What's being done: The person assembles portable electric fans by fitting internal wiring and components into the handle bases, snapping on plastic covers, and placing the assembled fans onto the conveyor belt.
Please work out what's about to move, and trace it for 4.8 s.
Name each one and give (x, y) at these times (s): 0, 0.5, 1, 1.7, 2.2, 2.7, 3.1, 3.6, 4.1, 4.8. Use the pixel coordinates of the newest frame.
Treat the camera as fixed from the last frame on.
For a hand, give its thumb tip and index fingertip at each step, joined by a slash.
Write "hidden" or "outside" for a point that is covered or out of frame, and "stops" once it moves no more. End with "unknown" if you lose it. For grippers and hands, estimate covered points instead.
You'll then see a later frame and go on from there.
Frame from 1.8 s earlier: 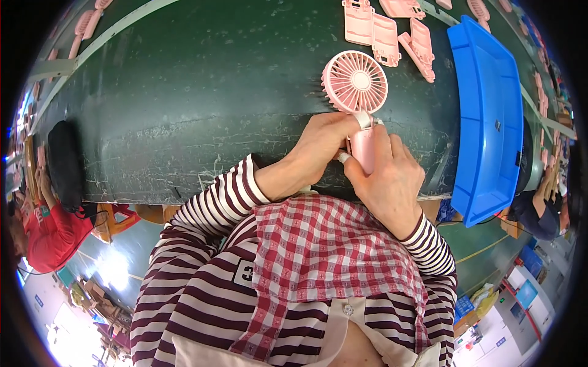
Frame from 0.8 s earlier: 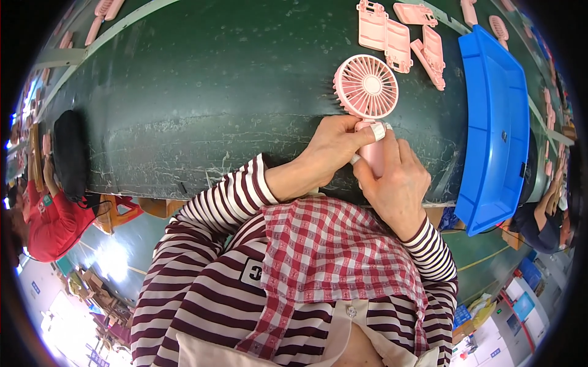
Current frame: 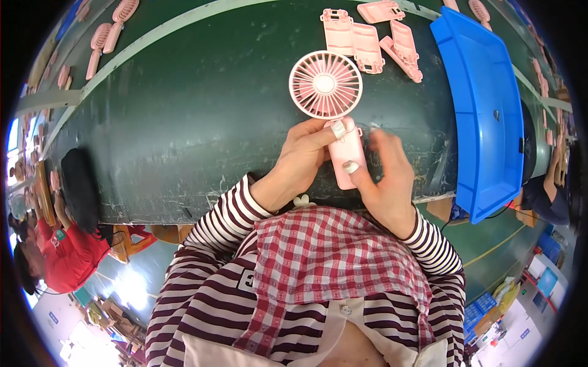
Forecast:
pink handheld fan: (333, 110) (342, 109) (341, 109) (336, 109) (324, 7) outside outside stops
left hand: (340, 122)/(350, 120) (344, 133)/(361, 117) (348, 125)/(361, 121) (348, 131)/(354, 118) (321, 77)/(332, 74) outside (281, 0)/outside (271, 15)/(263, 5) (287, 13)/outside (286, 15)/outside
right hand: (350, 167)/(371, 135) (336, 163)/(344, 149) (339, 160)/(341, 149) (338, 154)/(333, 139) (328, 119)/(315, 115) (316, 129)/(315, 117) (321, 126)/(319, 115) (319, 127)/(314, 115) (270, 133)/(264, 130) (264, 131)/(258, 126)

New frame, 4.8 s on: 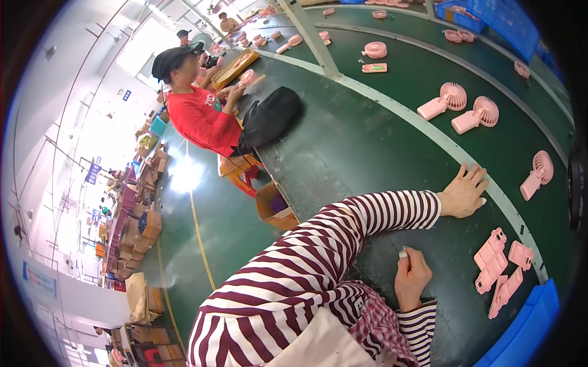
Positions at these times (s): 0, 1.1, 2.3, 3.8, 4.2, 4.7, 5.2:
round pink fan head: (376, 50) (376, 50) (376, 50) (376, 50) (467, 198) (485, 280) (461, 305)
pink handle base with green battery: (375, 68) (375, 68) (411, 83) (401, 225) (404, 223) (404, 253) (413, 300)
small green circuit board: hidden hidden hidden (429, 204) (429, 204) (438, 254) (412, 323)
right hand: (407, 256)/(408, 250) (407, 255)/(407, 249) (408, 258)/(410, 253) (471, 238)/(490, 235) (462, 210)/(488, 197) (477, 285)/(509, 272) (477, 309)/(487, 294)

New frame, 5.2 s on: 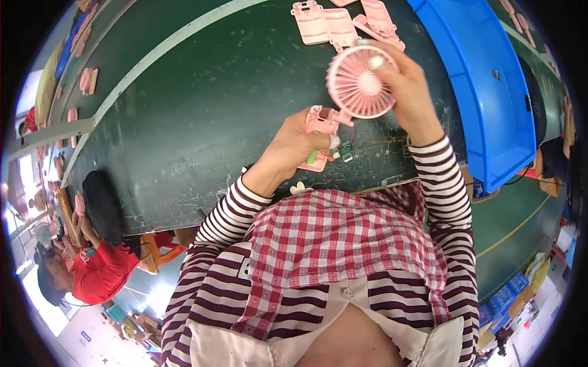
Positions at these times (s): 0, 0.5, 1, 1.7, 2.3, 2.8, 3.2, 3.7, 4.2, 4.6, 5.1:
round pink fan head: (364, 82) (346, 83) (292, 55) (325, 69) (305, 63) (300, 69) (304, 67) (304, 65) (306, 66) (302, 69) (308, 72)
pink handle base with green battery: (317, 139) (324, 144) (294, 125) (307, 139) (307, 127) (311, 128) (309, 128) (308, 127) (310, 133) (310, 135) (314, 137)
small green circuit board: (345, 151) (344, 152) (319, 117) (297, 114) (302, 121) (306, 111) (304, 95) (304, 98) (302, 105) (303, 110) (306, 112)
left hand: (331, 144)/(336, 121) (344, 125)/(340, 122) (295, 84)/(303, 93) (316, 109)/(320, 102) (296, 91)/(313, 89) (293, 93)/(312, 94) (282, 87)/(304, 88) (282, 88)/(306, 89) (285, 94)/(304, 99) (303, 110)/(311, 110) (307, 113)/(316, 114)
right hand: (375, 63)/(365, 44) (349, 63)/(339, 50) (349, 78)/(349, 58) (319, 116)/(315, 106) (323, 123)/(323, 120) (327, 114)/(321, 106) (328, 98)/(321, 90) (327, 96)/(319, 90) (325, 112)/(314, 102) (320, 120)/(315, 108) (326, 120)/(321, 111)

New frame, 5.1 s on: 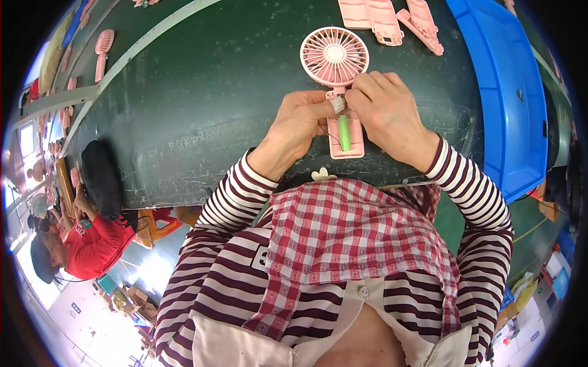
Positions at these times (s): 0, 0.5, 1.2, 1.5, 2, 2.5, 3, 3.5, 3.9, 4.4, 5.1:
round pink fan head: (334, 57) (340, 54) (343, 55) (326, 42) (301, 34) (303, 30) (302, 26) (317, 31) (316, 35) (326, 42) (318, 47)
pink handle base with green battery: (345, 126) (350, 123) (352, 123) (354, 109) (350, 73) (352, 84) (353, 85) (352, 96) (348, 92) (347, 99) (346, 112)
left hand: (340, 100)/(347, 102) (347, 100)/(353, 102) (351, 93)/(356, 99) (347, 81)/(353, 83) (339, 58)/(342, 52) (340, 64)/(346, 59) (339, 62)/(349, 60) (343, 73)/(350, 68) (339, 74)/(347, 70) (340, 83)/(348, 79) (337, 86)/(345, 85)
right hand: (359, 111)/(356, 101) (364, 109)/(360, 97) (367, 105)/(365, 98) (366, 95)/(363, 83) (344, 82)/(355, 66) (358, 84)/(360, 74) (362, 85)/(362, 74) (374, 88)/(378, 64) (358, 141)/(343, 107) (353, 143)/(330, 108) (435, 46)/(439, 30)

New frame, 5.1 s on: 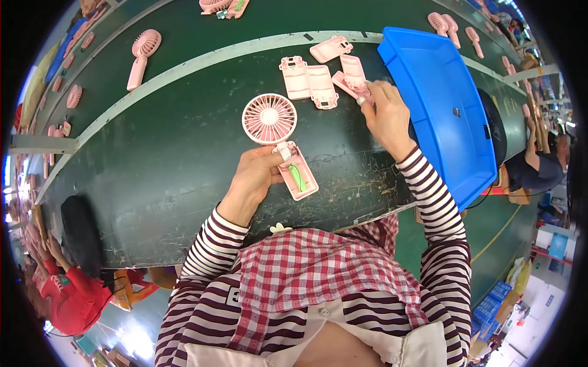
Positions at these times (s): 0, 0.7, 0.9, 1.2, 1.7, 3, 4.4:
pink plastic handle cover: (354, 72) (361, 97) (364, 88) (306, 144) (298, 142) (311, 161) (296, 167)
pink plastic handle cover: (350, 88) (350, 114) stops
left hand: (287, 151)/(293, 148) (290, 148)/(295, 149) (291, 148)/(297, 150) (293, 150)/(299, 151) (294, 151)/(299, 151) (285, 161)/(297, 148) (276, 134)/(298, 142)
right hand: (366, 99)/(368, 83) (373, 90)/(352, 77) (375, 98)/(360, 78) (319, 165)/(311, 125) (308, 161)/(310, 123) (320, 175)/(325, 144) (306, 184)/(302, 149)

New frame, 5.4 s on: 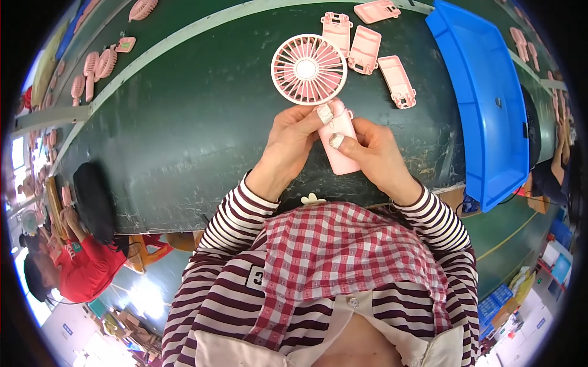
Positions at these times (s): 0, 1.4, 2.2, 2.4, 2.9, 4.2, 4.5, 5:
round pink fan head: (309, 70) (318, 55) outside outside outside hidden hidden hidden
pink handle base with green battery: (338, 138) (341, 129) outside outside outside outside hidden hidden
pink plastic handle cover: (339, 138) (342, 128) outside outside outside outside hidden hidden
round pink fan head: (142, 9) (142, 9) (142, 9) (142, 9) (142, 9) (326, 44) (367, 77) (342, 97)
pink handle base with green battery: (125, 44) (125, 44) (125, 44) (142, 25) outside (298, 160) (306, 153) (318, 159)
left hand: (327, 108)/(338, 107) (337, 108)/(343, 94) outside (169, 10)/(150, 22) outside (303, 146)/(316, 134) (318, 129)/(323, 128) (333, 146)/(337, 135)
right hand: (335, 137)/(336, 138) (334, 126)/(329, 118) (321, 122)/(322, 110) (318, 124)/(320, 111) (315, 121)/(316, 109) (329, 51)/(337, 23) (378, 72)/(372, 50) (345, 99)/(346, 67)

